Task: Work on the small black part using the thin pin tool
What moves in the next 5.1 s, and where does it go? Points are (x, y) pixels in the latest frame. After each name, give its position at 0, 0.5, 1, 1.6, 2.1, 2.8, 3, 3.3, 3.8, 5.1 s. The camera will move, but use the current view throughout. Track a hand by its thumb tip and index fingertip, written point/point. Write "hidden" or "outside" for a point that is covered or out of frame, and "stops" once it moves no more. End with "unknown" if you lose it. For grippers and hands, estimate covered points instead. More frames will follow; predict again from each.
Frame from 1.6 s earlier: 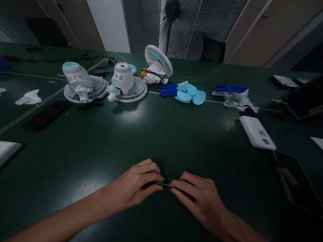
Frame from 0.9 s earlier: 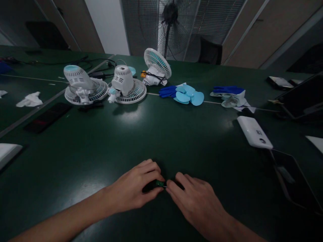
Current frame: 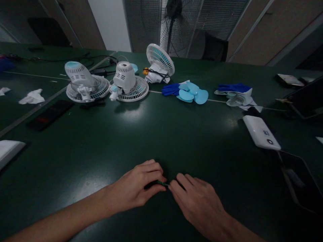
small black part with green circuit board: (160, 183) (160, 183) (160, 182) (159, 181) (159, 186) (133, 136) (101, 119) (97, 118) stops
thin metal pin tool: (168, 186) (168, 186) (167, 184) (167, 184) (165, 187) (183, 166) (182, 168) stops
left hand: (165, 191)/(167, 187) (164, 191)/(168, 187) (165, 192)/(169, 183) (163, 191)/(166, 182) (164, 195)/(167, 188) (128, 138)/(134, 133) (100, 121)/(100, 117) (93, 120)/(95, 116) (93, 121)/(91, 118) (88, 116)/(84, 111)
right hand: (177, 188)/(175, 193) (178, 187)/(176, 195) (172, 186)/(173, 192) (173, 186)/(174, 193) (170, 188)/(170, 191) (187, 170)/(182, 170) stops

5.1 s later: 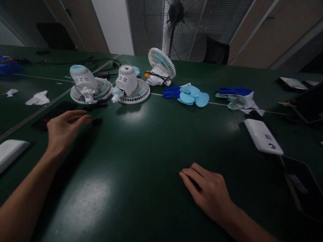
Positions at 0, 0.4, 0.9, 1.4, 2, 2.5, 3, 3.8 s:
left hand: (91, 118)/(86, 113) (93, 119)/(88, 114) (100, 123)/(97, 119) (99, 122)/(96, 118) (98, 122)/(96, 119) (97, 122)/(95, 119) (96, 124)/(95, 121) (97, 120)/(97, 118)

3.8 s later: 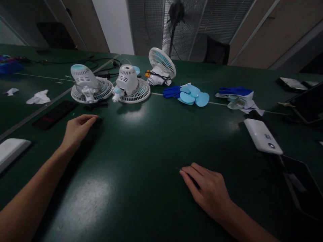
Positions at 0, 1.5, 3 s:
small black part with green circuit board: (98, 120) (157, 166) (160, 178)
thin metal pin tool: (180, 169) (176, 175) (168, 180)
left hand: (98, 119)/(98, 117) (154, 169)/(159, 160) (159, 181)/(166, 176)
right hand: (185, 173)/(180, 173) (184, 179)/(178, 177) (176, 182)/(169, 180)

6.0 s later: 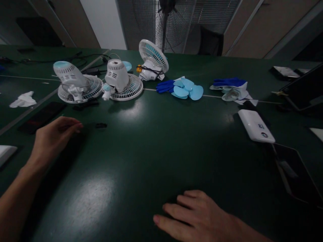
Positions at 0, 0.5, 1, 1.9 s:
left hand: (82, 128)/(79, 124) (85, 127)/(82, 121) (86, 126)/(83, 122) (89, 124)/(86, 118)
right hand: (173, 229)/(156, 218) (172, 220)/(158, 210) (171, 217)/(162, 210) (170, 216)/(162, 210)

